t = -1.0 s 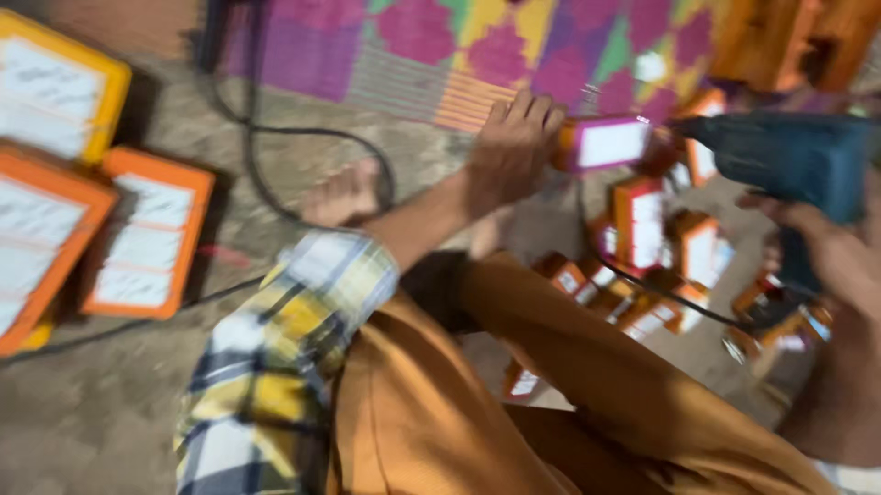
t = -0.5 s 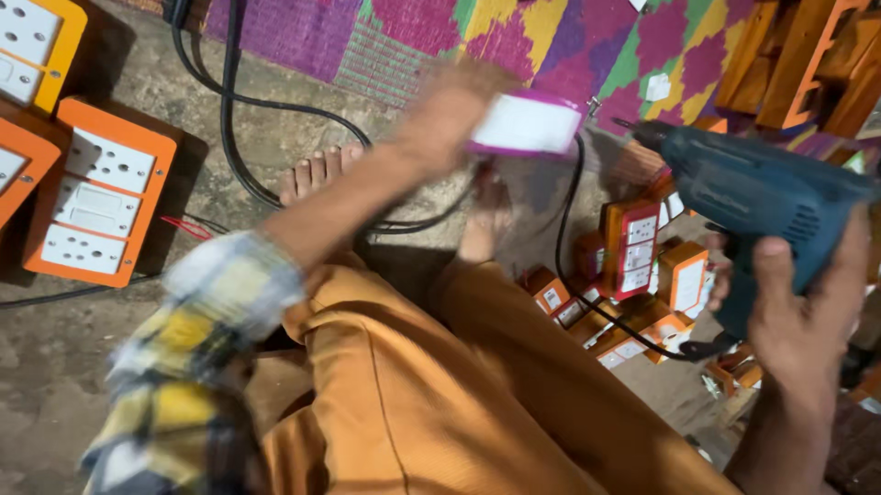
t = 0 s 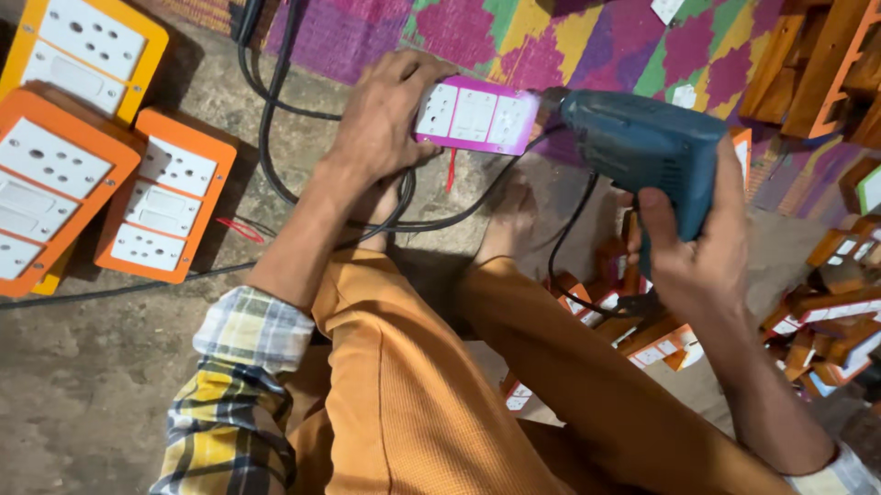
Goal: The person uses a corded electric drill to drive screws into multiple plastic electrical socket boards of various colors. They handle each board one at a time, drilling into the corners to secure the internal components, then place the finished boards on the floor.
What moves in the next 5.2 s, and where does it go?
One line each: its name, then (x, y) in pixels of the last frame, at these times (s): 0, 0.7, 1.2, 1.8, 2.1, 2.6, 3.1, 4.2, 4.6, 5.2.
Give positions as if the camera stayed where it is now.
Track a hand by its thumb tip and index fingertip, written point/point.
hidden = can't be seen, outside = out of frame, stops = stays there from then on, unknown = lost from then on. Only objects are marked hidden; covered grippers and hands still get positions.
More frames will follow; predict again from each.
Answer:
purple socket board: (475, 117) (476, 113) (477, 114) (477, 114) (478, 113) (494, 64) (494, 65) (493, 65) (496, 62) (500, 58)
blue corded electric drill: (647, 148) (651, 148) (637, 147) (657, 104) (661, 103) (651, 143) (642, 147) (649, 138) (666, 127) (604, 150)
left hand: (437, 144)/(449, 66) (438, 140)/(449, 63) (441, 140)/(450, 63) (437, 140)/(451, 66) (446, 134)/(459, 58) (452, 111)/(460, 17) stops
right hand: (650, 189)/(696, 127) (652, 189)/(697, 120) (644, 197)/(684, 120) (656, 140)/(693, 73) (670, 135)/(718, 61) (657, 178)/(715, 111) (649, 190)/(700, 115) (650, 173)/(713, 109) (674, 154)/(707, 112) (609, 189)/(639, 132)

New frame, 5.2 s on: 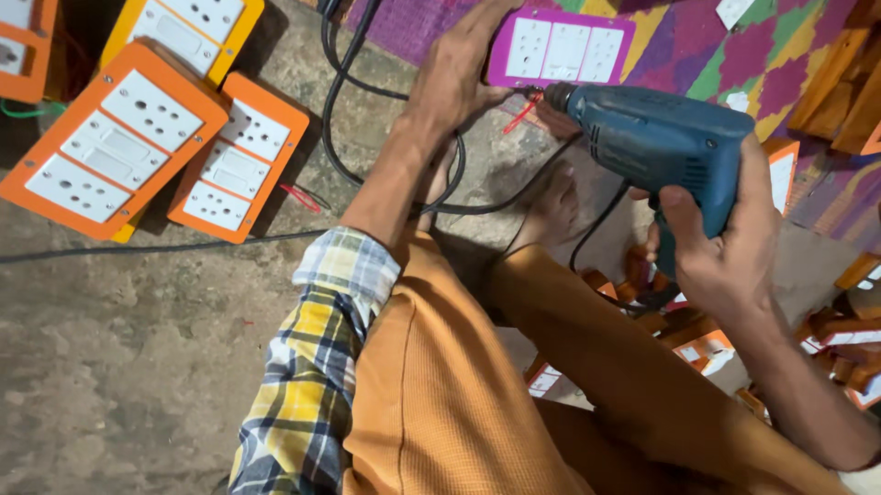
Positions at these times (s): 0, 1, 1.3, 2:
right hand: (670, 182)/(703, 131) (673, 177)/(699, 129) (661, 181)/(691, 126) (663, 187)/(686, 126)

